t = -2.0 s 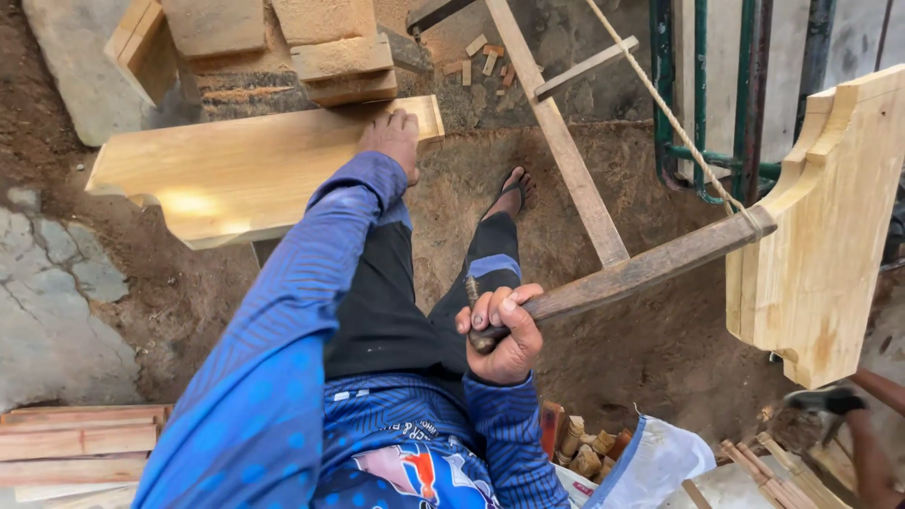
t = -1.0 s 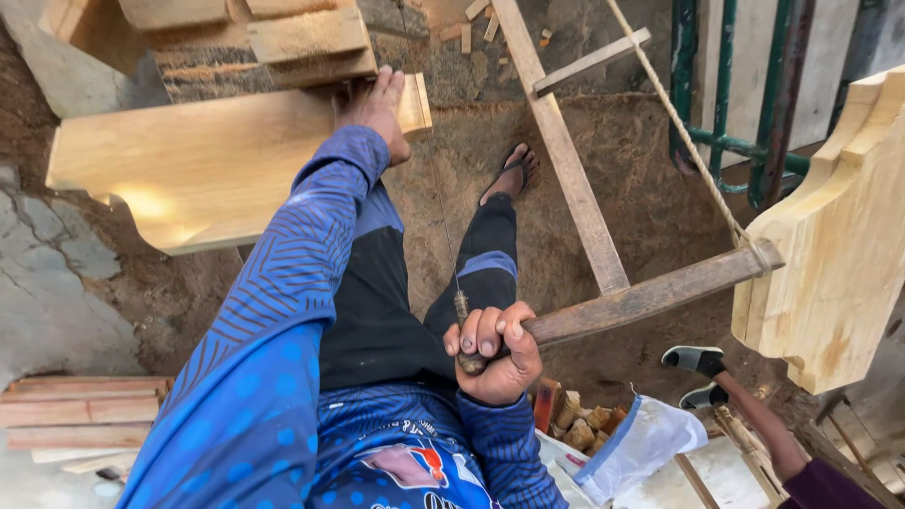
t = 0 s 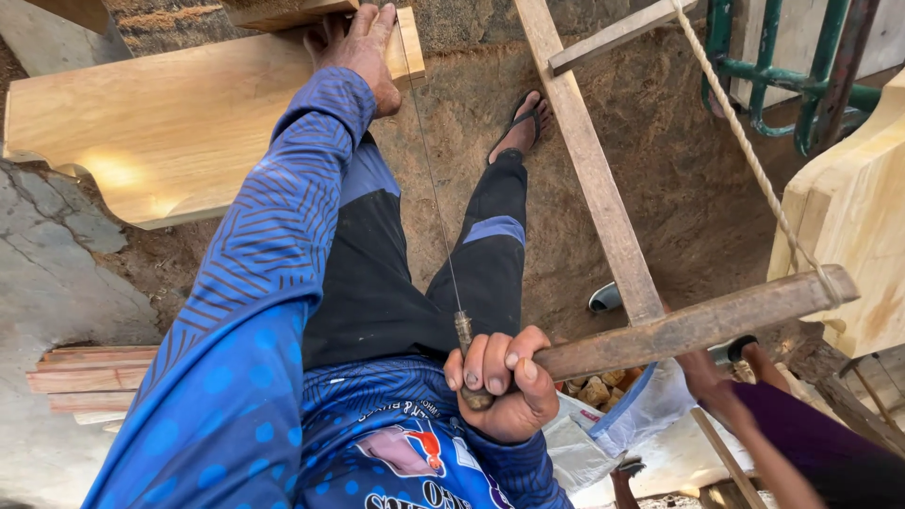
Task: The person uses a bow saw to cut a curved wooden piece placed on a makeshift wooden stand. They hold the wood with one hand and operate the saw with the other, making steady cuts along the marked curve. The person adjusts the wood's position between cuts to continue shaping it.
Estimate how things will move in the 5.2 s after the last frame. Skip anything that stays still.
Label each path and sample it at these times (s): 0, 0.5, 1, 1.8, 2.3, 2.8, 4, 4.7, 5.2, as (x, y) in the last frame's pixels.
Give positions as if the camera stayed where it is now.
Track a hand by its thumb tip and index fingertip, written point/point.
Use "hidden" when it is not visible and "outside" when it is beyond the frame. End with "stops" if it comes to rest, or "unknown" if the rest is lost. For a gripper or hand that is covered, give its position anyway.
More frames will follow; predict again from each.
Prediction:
wooden bow saw: (577, 120) (580, 122) (571, 103) (563, 84) (558, 60) (559, 71) (508, 57) (521, 93) (521, 87)
left hand: (387, 101)/outside (386, 99)/outside (387, 100)/outside (387, 98)/outside (389, 98)/outside (389, 99)/outside (280, 188)/(281, 118) (282, 202)/(280, 122) (284, 198)/(282, 124)
right hand: (531, 363)/(516, 363) (529, 364)/(514, 363) (522, 344)/(510, 345) (515, 294)/(502, 298) (497, 230)/(488, 240) (509, 276)/(499, 283) (462, 205)/(461, 230) (465, 299)/(473, 319) (468, 292)/(477, 314)

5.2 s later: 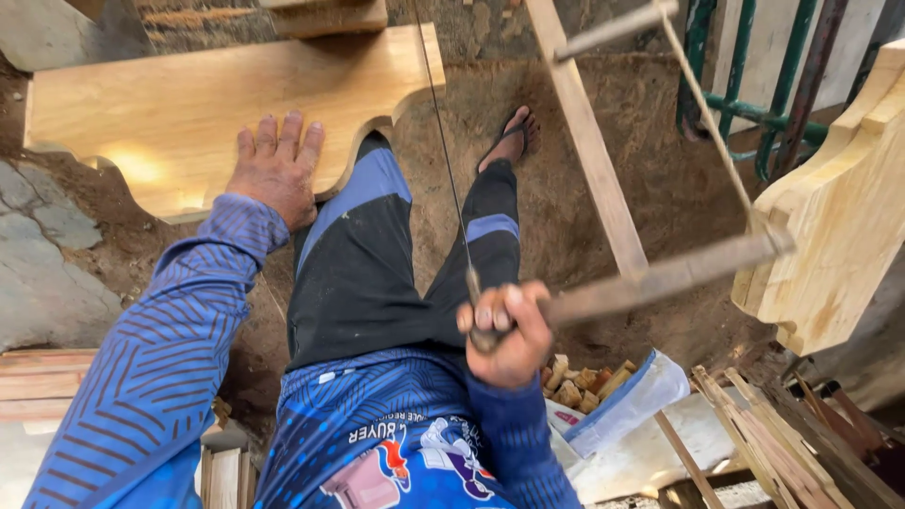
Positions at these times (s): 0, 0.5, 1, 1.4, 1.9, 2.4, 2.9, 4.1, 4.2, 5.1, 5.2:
wooden bow saw: (573, 102) (563, 66) (558, 49) (562, 56) (572, 93) (582, 99) (581, 99) (561, 49) (561, 44) (574, 80) (566, 48)
right hand: (514, 286)/(521, 305) (507, 237)/(514, 256) (497, 210)/(503, 230) (505, 227)/(509, 246) (514, 265)/(520, 280) (518, 279)/(524, 295) (521, 279)/(527, 294) (496, 202)/(503, 219) (493, 194)/(501, 211) (512, 258)/(516, 272) (504, 223)/(511, 240)

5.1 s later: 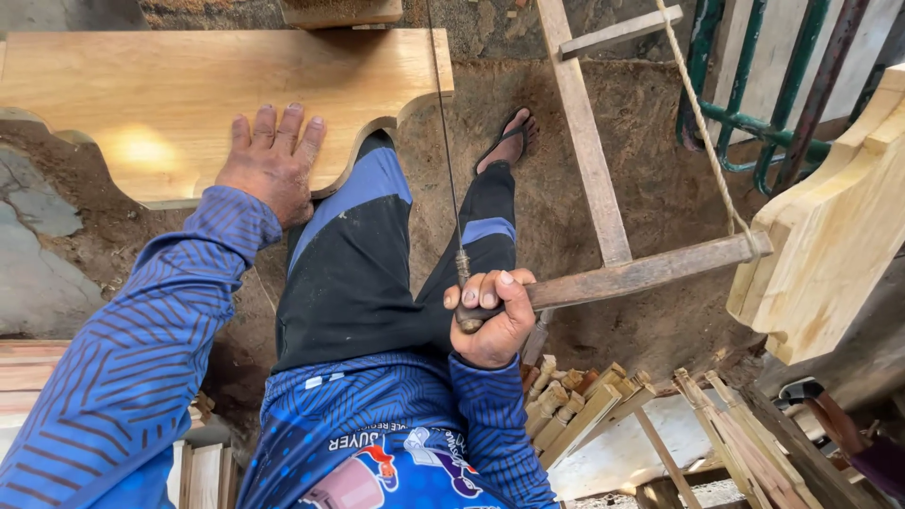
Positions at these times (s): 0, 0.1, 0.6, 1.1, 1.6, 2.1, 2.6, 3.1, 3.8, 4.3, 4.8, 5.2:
wooden bow saw: (577, 96) (570, 64) (553, 40) (565, 63) (560, 69) (558, 47) (552, 45) (578, 97) outside outside (584, 68) outside
left hand: (305, 195)/(314, 118) (304, 194)/(313, 119) (308, 206)/(318, 117) (310, 207)/(321, 116) (311, 209)/(318, 115) (311, 208)/(315, 115) (310, 204)/(317, 114) (308, 205)/(315, 116) (393, 163)/(321, 76) (395, 136)/(358, 58) (391, 129)/(371, 49) (389, 131)/(384, 49)
right hand: (505, 268)/(508, 282) (498, 232)/(505, 250) (471, 160)/(482, 180) (487, 237)/(500, 259) (488, 246)/(500, 263) (476, 181)/(487, 197) (477, 178)/(486, 193) (501, 297)/(512, 310) (469, 137)/(480, 151) (476, 131)/(488, 146) (512, 264)/(525, 278) (481, 132)/(490, 150)

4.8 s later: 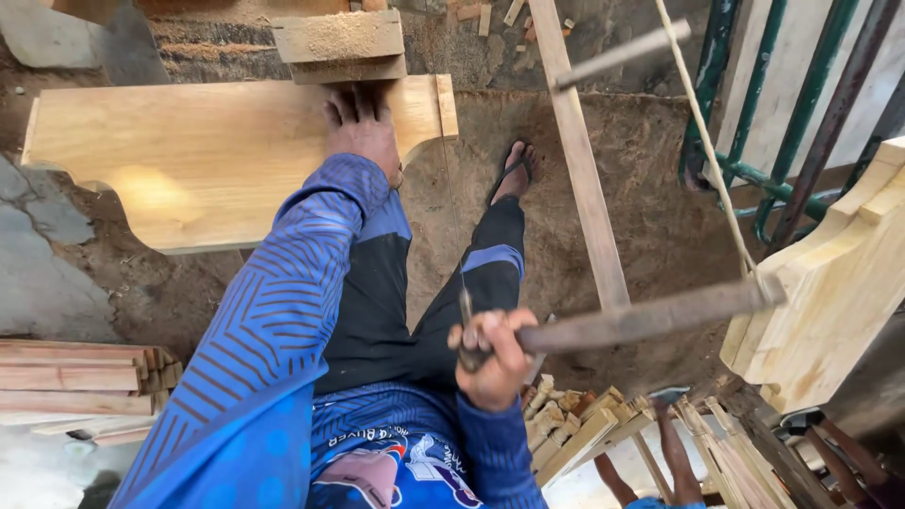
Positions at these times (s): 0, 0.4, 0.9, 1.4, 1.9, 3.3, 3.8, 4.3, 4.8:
wooden bow saw: (571, 127) (539, 27) (558, 45) (565, 75) (571, 101) (548, 82) (560, 126) (563, 143) (567, 156)
left hand: (389, 160)/(370, 84) (387, 162)/(382, 85) (392, 165)/(388, 87) (394, 165)/(393, 87) (394, 165)/(394, 82) (308, 236)/(306, 170) (307, 237)/(301, 170) (309, 247)/(304, 178) (306, 230)/(303, 175)
right hand: (494, 314)/(506, 327) (471, 178)/(480, 195) (487, 226)/(497, 238) (489, 240)/(501, 257) (494, 277)/(505, 294) (475, 249)/(489, 267) (488, 300)/(498, 319) (492, 313)/(503, 332) (497, 329)/(505, 348)

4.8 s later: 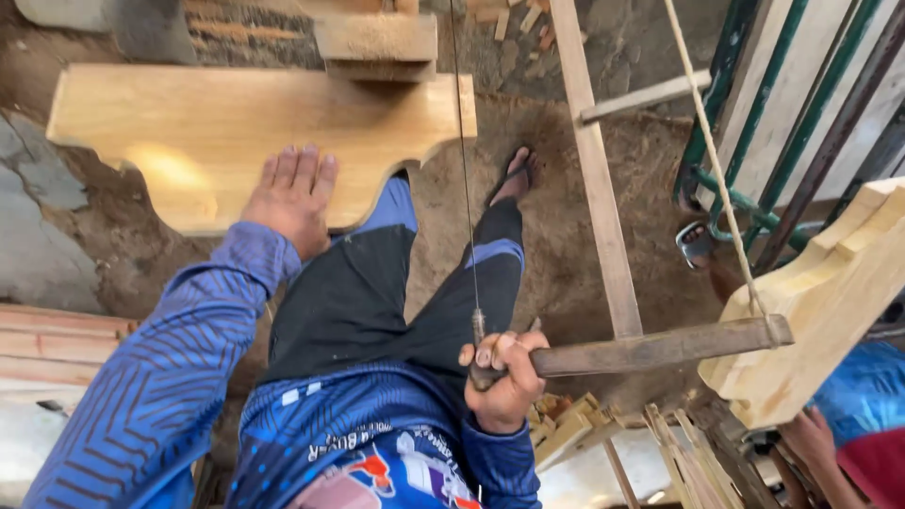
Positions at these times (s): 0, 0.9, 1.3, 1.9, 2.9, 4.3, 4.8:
wooden bow saw: (593, 156) (575, 97) (575, 53) (577, 55) (580, 32) (591, 87) (586, 104)
left hand: (319, 204)/(323, 148) (314, 204)/(318, 145) (316, 205)/(319, 146) (315, 203)/(319, 141) (319, 207)/(321, 145) (313, 196)/(318, 136) (308, 190)/(309, 131)
right hand: (509, 315)/(515, 334) (500, 264)/(505, 281) (486, 198)/(496, 210) (490, 233)/(500, 244) (492, 192)/(502, 209) (501, 275)/(511, 292) (501, 278)/(511, 294)

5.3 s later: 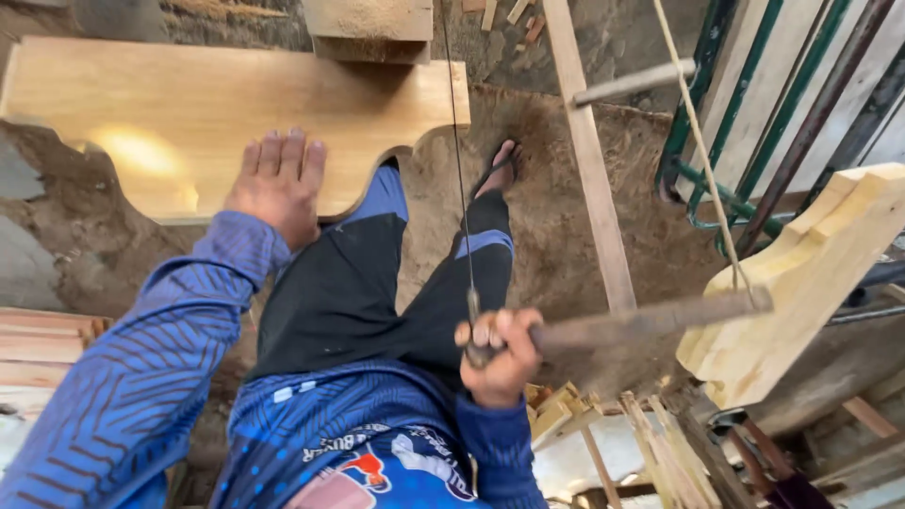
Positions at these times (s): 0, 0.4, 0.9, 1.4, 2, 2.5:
wooden bow saw: (585, 141) (580, 116) (587, 130) (574, 117) (569, 80) (589, 119)
right hand: (500, 299)/(512, 313) (499, 290)/(509, 308) (509, 291)/(512, 311) (494, 264)/(503, 285) (489, 237)/(497, 256) (511, 289)/(521, 297)

